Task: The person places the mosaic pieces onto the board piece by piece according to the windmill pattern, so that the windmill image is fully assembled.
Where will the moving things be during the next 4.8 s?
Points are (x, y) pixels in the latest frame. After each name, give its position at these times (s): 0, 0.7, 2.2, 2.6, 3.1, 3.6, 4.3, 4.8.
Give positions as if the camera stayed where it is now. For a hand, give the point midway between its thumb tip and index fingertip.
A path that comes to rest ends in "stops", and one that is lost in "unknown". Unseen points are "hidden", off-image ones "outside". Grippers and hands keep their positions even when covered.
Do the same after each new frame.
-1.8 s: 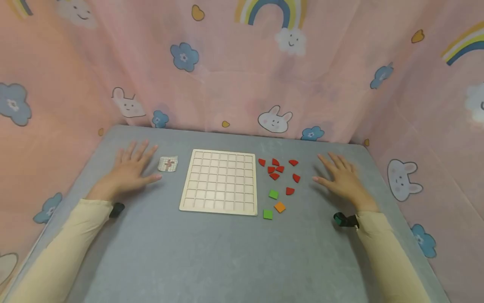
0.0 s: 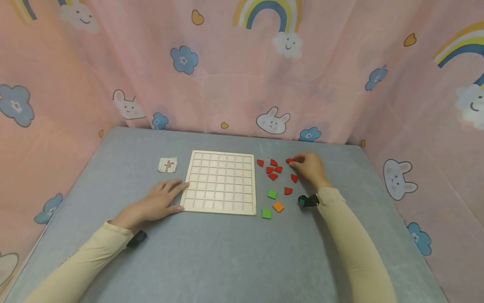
red quarter-circle tile: (290, 161) (274, 156) (238, 159) (228, 161) (223, 163) stops
right hand: (298, 161) (282, 157) (245, 159) (236, 160) (230, 162) stops

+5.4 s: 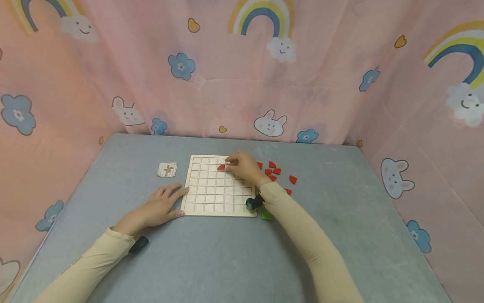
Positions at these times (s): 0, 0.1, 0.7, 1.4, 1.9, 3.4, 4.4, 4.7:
red quarter-circle tile: (260, 165) (260, 165) (260, 165) (259, 165) (259, 165) (259, 164) (239, 167) (231, 170)
right hand: (232, 164) (235, 163) (265, 156) (267, 165) (267, 166) (267, 164) (247, 167) (239, 171)

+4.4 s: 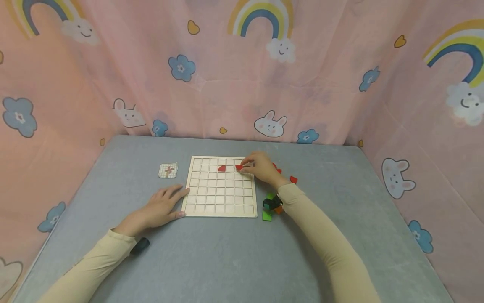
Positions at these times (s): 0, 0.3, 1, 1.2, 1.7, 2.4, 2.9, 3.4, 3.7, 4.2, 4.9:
red quarter-circle tile: (239, 167) (231, 171) (221, 174) stops
right hand: (247, 168) (240, 171) (229, 174) (228, 174) (230, 175) (230, 175) (230, 176) (230, 176) (230, 175) (233, 173) (255, 166)

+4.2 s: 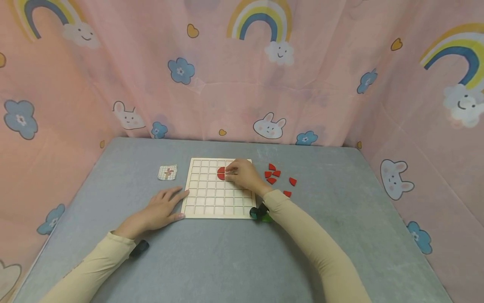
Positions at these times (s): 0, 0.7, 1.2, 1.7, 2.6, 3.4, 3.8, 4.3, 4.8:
red quarter-circle tile: (277, 173) (277, 173) (277, 173) (277, 173) (276, 173) (277, 173) (277, 171) (271, 170) (260, 170)
right hand: (233, 174) (255, 168) (271, 163) (282, 163) (285, 174) (285, 173) (285, 172) (279, 168) (268, 169)

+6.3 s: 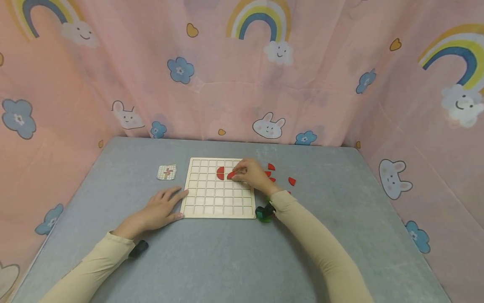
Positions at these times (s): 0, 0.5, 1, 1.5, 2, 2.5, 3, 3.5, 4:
right hand: (239, 175) (237, 176) (237, 176) (237, 177) (237, 177) (237, 176) (245, 173) (271, 170) (279, 180)

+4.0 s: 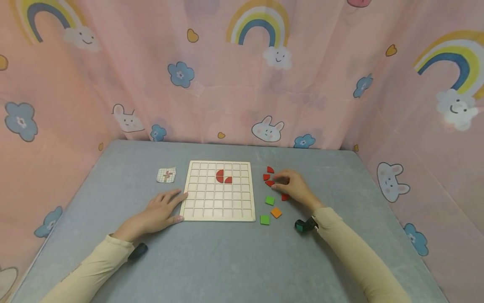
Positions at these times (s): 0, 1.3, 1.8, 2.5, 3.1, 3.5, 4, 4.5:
red quarter-circle tile: (269, 183) (269, 183) (268, 180) (252, 178) (240, 178) (237, 178) stops
right hand: (278, 182) (276, 183) (275, 181) (259, 179) (246, 179) (243, 179) stops

